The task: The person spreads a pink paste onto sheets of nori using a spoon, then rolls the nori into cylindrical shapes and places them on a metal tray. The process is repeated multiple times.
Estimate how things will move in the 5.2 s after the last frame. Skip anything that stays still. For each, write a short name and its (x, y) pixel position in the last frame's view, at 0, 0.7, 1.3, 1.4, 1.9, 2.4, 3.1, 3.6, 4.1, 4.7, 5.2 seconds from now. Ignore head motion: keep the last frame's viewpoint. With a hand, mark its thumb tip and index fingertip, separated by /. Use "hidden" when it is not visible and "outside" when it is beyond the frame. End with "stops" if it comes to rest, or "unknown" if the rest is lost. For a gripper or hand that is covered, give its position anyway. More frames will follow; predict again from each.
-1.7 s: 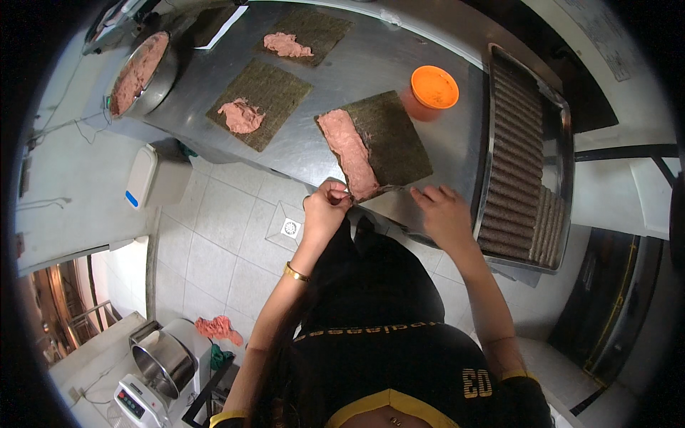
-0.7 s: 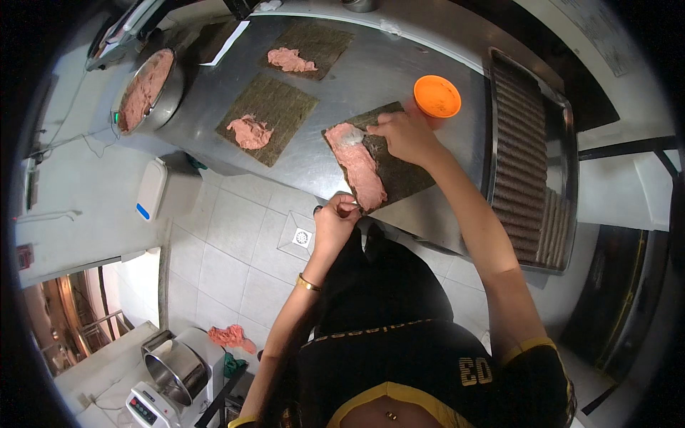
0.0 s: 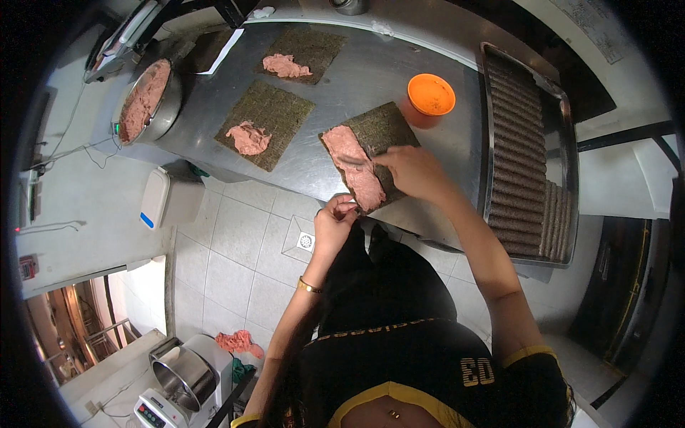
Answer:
metal spoon: (364, 162) (374, 147) (374, 132) (371, 127) (343, 115) (369, 115) (349, 151) (351, 159) (365, 171) (372, 190) (377, 206)
left hand: (353, 211)/(350, 196) (326, 171)/(320, 157) (327, 160)/(316, 146) (327, 161)/(316, 147) (327, 162)/(315, 146) (322, 160)/(314, 146) (324, 164)/(314, 152) (323, 164)/(315, 151) (324, 170)/(318, 157) (325, 177)/(323, 164) (325, 183)/(326, 171)
right hand: (395, 169)/(379, 162) (403, 161)/(387, 152) (397, 135)/(386, 131) (394, 127)/(381, 124) (360, 101)/(347, 107) (393, 120)/(383, 114) (358, 169)/(356, 157) (371, 178)/(366, 165) (382, 192)/(377, 176) (389, 210)/(386, 192) (395, 227)/(387, 206)

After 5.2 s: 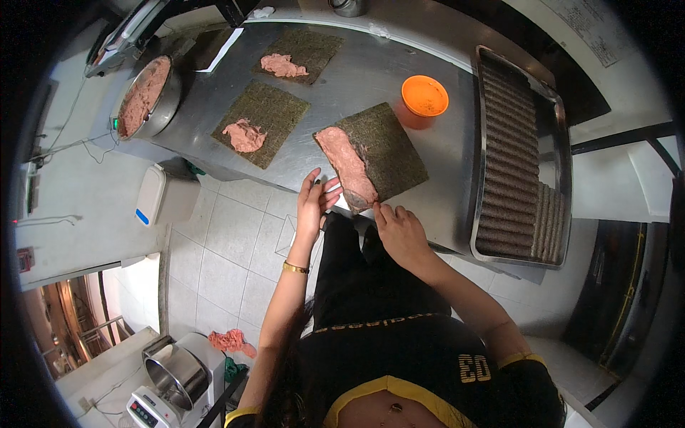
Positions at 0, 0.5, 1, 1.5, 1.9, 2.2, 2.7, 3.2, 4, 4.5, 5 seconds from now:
metal spoon: (368, 205) (369, 215) (384, 206) (392, 189) (376, 205) (389, 198) (376, 181) (354, 141) (351, 114) (343, 119) (351, 121)
left hand: (318, 182)/(319, 170) (319, 188)/(324, 177) (344, 207)/(340, 197) (346, 206)/(342, 198) (346, 207)/(344, 200) (346, 207)/(343, 201) (346, 207)/(344, 200) (347, 209)/(346, 202) (334, 195)/(337, 190) (321, 154)/(319, 156) (320, 156)/(320, 158)
right hand: (386, 225)/(379, 205) (389, 234)/(385, 216) (402, 220)/(402, 209) (422, 201)/(409, 187) (405, 222)/(394, 205) (417, 214)/(406, 198) (401, 181)/(387, 176) (371, 136)/(364, 135) (375, 111)/(360, 109) (365, 114)/(355, 113) (376, 112)/(364, 112)

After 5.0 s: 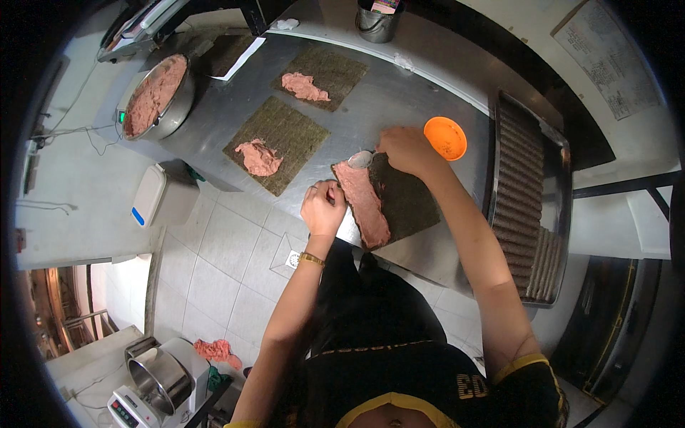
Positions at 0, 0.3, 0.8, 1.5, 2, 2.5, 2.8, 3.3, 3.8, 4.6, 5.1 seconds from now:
metal spoon: (369, 155) (382, 148) (386, 184) (386, 165) (380, 202) (368, 172) (380, 221) (382, 227) (392, 244) (386, 214) (389, 248)
left hand: (335, 187)/(334, 189) (334, 189)/(334, 187) (342, 206)/(341, 197) (334, 202)/(341, 197) (331, 200)/(339, 195) (330, 202)/(339, 196) (330, 213)/(338, 205) (332, 219)/(342, 215) (342, 229)/(346, 220) (344, 239)/(347, 227) (351, 238)/(348, 228)
right hand: (395, 150)/(383, 147) (409, 152)/(399, 150) (409, 193)/(397, 187) (408, 183)/(397, 171) (401, 211)/(396, 204) (388, 180)/(388, 178) (401, 230)/(395, 224) (402, 242)/(398, 230) (411, 247)/(405, 235) (410, 224)/(402, 211) (406, 256)/(406, 247)

